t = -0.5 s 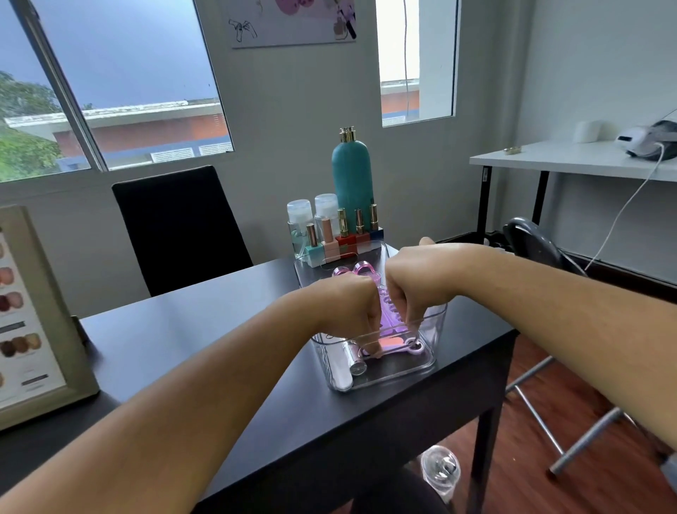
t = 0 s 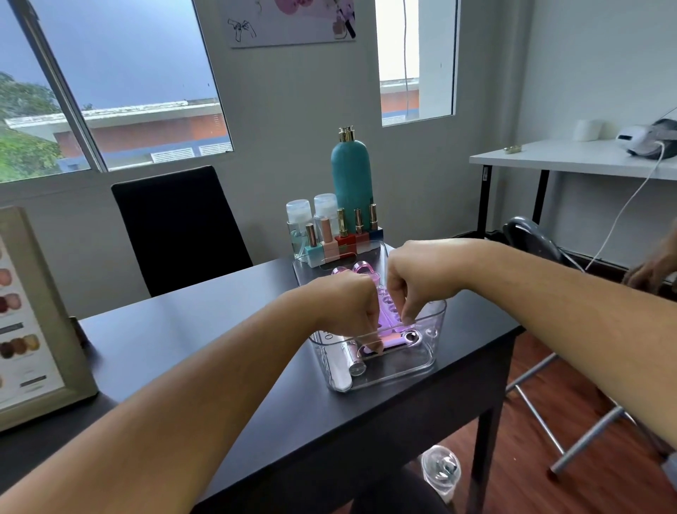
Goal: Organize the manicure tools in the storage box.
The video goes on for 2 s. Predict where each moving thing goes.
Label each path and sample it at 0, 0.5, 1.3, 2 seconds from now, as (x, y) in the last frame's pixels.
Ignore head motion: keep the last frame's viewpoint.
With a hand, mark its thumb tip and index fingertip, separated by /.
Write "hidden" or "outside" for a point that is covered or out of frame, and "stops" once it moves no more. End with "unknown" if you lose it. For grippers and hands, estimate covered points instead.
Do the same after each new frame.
clear plastic storage box: (372, 332) (372, 332) (361, 309) (376, 274)
left hand: (379, 334)/(369, 331) (367, 284)/(356, 288) (347, 358)/(315, 293) (377, 297)/(335, 263)
right hand: (399, 321)/(405, 313) (386, 297)/(397, 293) (393, 338)/(399, 273) (410, 276)/(414, 249)

